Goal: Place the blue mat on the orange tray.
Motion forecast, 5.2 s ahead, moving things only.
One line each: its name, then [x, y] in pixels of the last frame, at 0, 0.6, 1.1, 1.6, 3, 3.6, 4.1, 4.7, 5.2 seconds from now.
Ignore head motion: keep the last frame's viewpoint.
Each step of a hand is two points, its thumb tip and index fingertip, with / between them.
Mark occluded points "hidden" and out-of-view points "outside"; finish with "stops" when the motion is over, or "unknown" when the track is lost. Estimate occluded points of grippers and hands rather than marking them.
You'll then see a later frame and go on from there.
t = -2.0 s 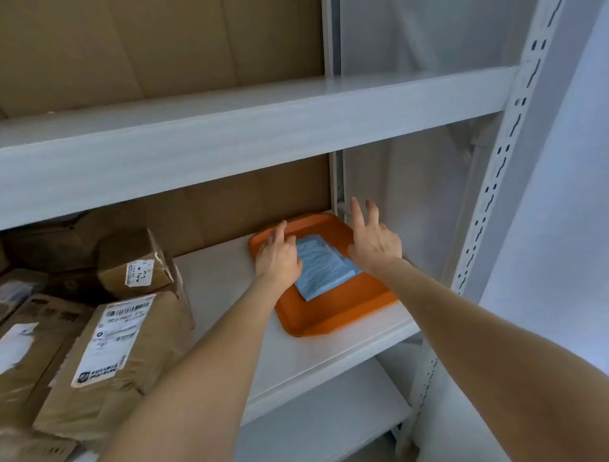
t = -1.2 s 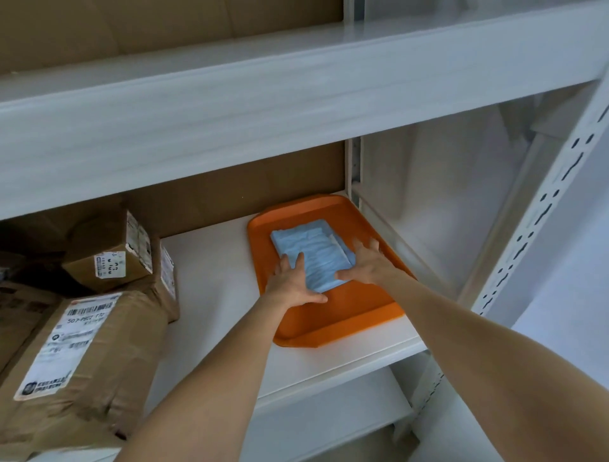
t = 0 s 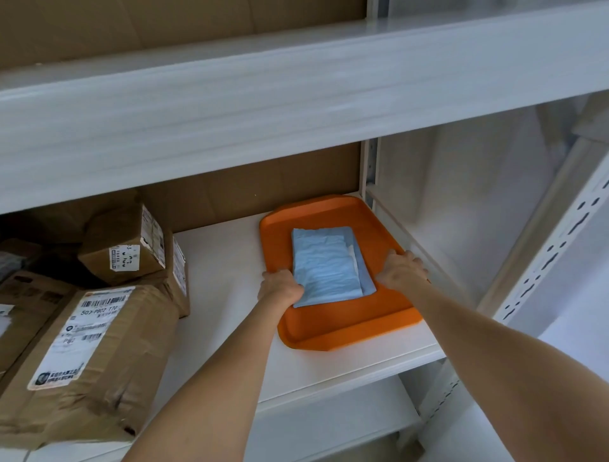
blue and white mat: [330, 266] [330, 266] [321, 284] [321, 265] [335, 270] [336, 270] [343, 273] [346, 272] [351, 275]
orange plastic tray: [338, 271] [336, 294] [338, 299] stops
left hand: [298, 285]/[286, 278] [288, 290]/[271, 275] [316, 324]/[317, 280] [280, 243]/[282, 244] [310, 237]/[311, 234] [322, 254]/[319, 231] [325, 229]/[329, 228] [319, 239]/[325, 217] [336, 268]/[332, 264]
right hand: [381, 276]/[394, 253] [394, 277]/[399, 262] [352, 289]/[354, 286] [356, 274]/[358, 268] [378, 236]/[366, 236] [365, 256]/[365, 251] [366, 241]/[364, 240] [362, 219]/[361, 232] [377, 215]/[374, 221]

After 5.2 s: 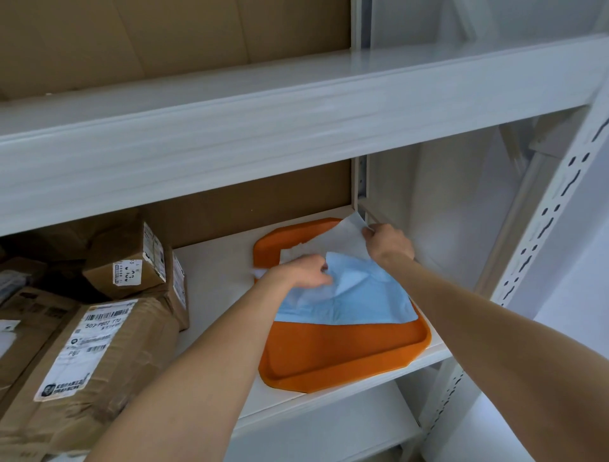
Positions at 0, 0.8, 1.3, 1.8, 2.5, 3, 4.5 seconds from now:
blue and white mat: [343, 281] [332, 281] [327, 286] [322, 285] [319, 286] [317, 283] [323, 282]
orange plastic tray: [334, 307] [334, 307] [334, 307] [334, 307] [334, 307] [317, 299] [331, 304]
left hand: [331, 278]/[327, 274] [284, 263]/[270, 262] [260, 247]/[254, 247] [271, 229]/[250, 246] [302, 284]/[292, 266] [275, 295]/[267, 289] [311, 354]/[316, 347]
right hand: [367, 226]/[365, 232] [378, 193]/[372, 201] [377, 216]/[375, 212] [351, 216]/[362, 219] [349, 274]/[351, 260] [382, 298]/[386, 276] [351, 362]/[349, 349]

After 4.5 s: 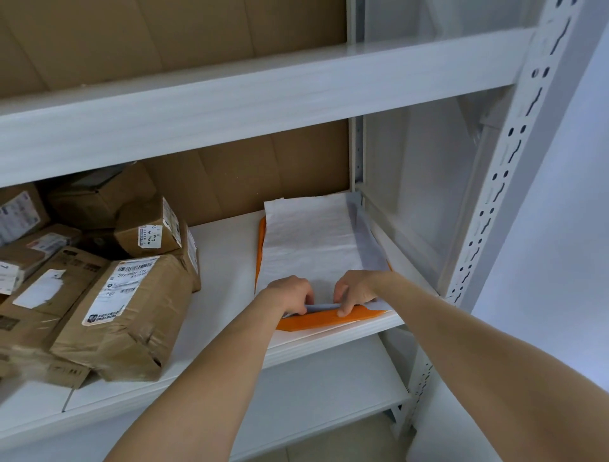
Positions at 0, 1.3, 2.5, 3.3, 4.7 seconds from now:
blue and white mat: [316, 248] [315, 252] [314, 256] [313, 250] [315, 270]
orange plastic tray: [321, 261] [316, 262] [316, 262] [316, 262] [319, 279]
left hand: [304, 308]/[310, 304] [299, 298]/[285, 283] [308, 260]/[297, 240] [315, 302]/[314, 269] [290, 266]/[287, 262]
right hand: [337, 312]/[338, 304] [333, 302]/[325, 267] [310, 263]/[322, 236] [329, 292]/[328, 260] [331, 266]/[345, 252]

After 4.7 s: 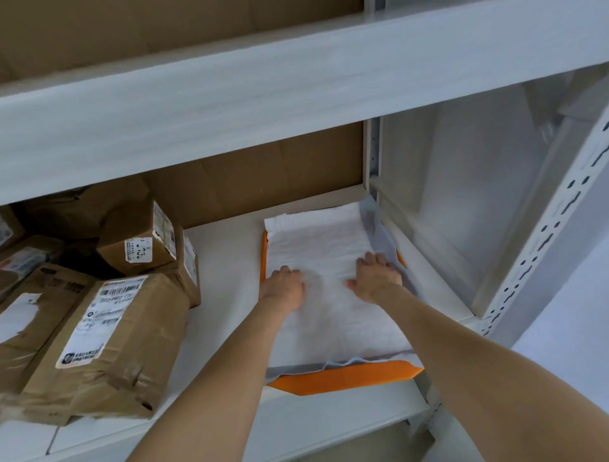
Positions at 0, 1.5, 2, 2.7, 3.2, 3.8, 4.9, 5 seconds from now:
blue and white mat: [328, 281] [332, 284] [334, 279] [327, 277] [334, 281] [326, 255] [330, 244] [332, 246]
orange plastic tray: [333, 293] [335, 292] [335, 292] [335, 292] [338, 292] [332, 264] [333, 258] [333, 258]
left hand: [300, 278]/[296, 272] [313, 265]/[304, 247] [328, 305]/[317, 280] [322, 310]/[308, 281] [292, 300]/[275, 272] [294, 265]/[277, 260] [330, 287]/[335, 285] [341, 303]/[339, 310]
right hand: [346, 277]/[361, 260] [357, 256]/[361, 238] [368, 290]/[376, 273] [344, 300]/[351, 271] [397, 291]/[402, 267] [375, 259]/[381, 238] [348, 278]/[351, 281] [354, 293]/[361, 299]

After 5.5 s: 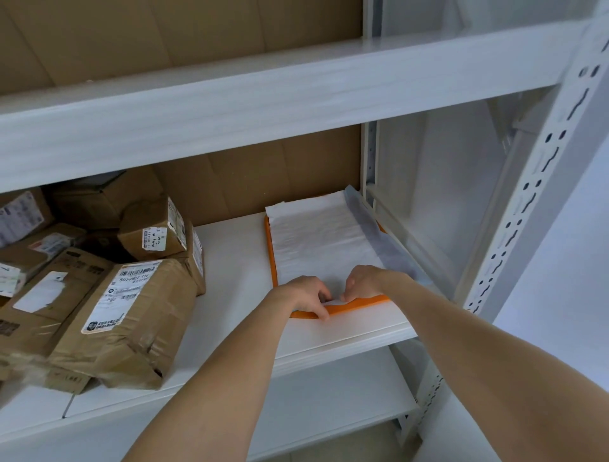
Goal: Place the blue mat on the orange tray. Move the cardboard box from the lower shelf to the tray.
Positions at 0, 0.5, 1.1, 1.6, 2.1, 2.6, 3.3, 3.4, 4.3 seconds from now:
taped cardboard box with long white label: [128, 320] [128, 320] [128, 320] [128, 320] [128, 320] [128, 320] [133, 317] [137, 315] [147, 307]
left hand: [330, 317]/[332, 303] [328, 321]/[331, 307] [338, 313]/[332, 305] [333, 323]/[335, 305] [327, 290]/[321, 287] [256, 261]/[261, 254] [117, 257]/[108, 248] [116, 265]/[108, 261] [127, 273]/[129, 272]
right hand: [340, 300]/[351, 295] [337, 301]/[349, 294] [347, 292]/[349, 291] [350, 299]/[357, 296] [346, 277]/[343, 279] [280, 278]/[291, 249] [153, 266]/[212, 252] [139, 269]/[203, 261] [133, 294]/[173, 299]

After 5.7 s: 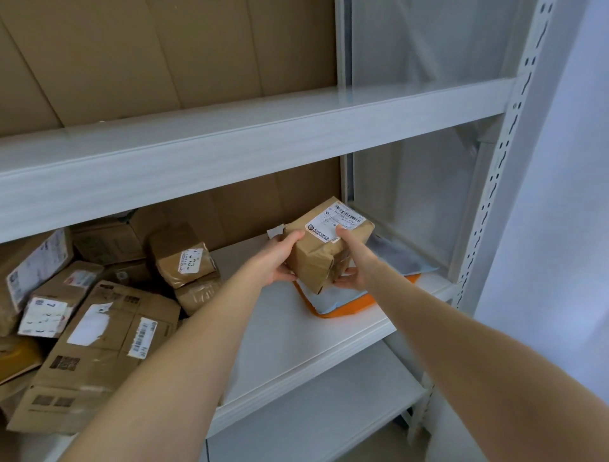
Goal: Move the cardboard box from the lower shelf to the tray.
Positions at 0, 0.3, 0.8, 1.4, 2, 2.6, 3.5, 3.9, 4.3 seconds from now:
taped cardboard box with long white label: [325, 242] [346, 236] [348, 229] [330, 210] [318, 214] [324, 219] stops
left hand: [306, 229]/[295, 241] [322, 215]/[320, 239] [333, 234]/[315, 224] [320, 212]/[295, 199] [306, 226]/[284, 203] [310, 219]/[297, 209] [304, 264]/[298, 264] [293, 255]/[295, 256] [291, 260]/[293, 258]
right hand: [332, 227]/[343, 247] [349, 228]/[355, 241] [356, 226]/[366, 235] [351, 212]/[354, 211] [334, 217]/[340, 207] [332, 226]/[337, 214] [332, 263]/[339, 249] stops

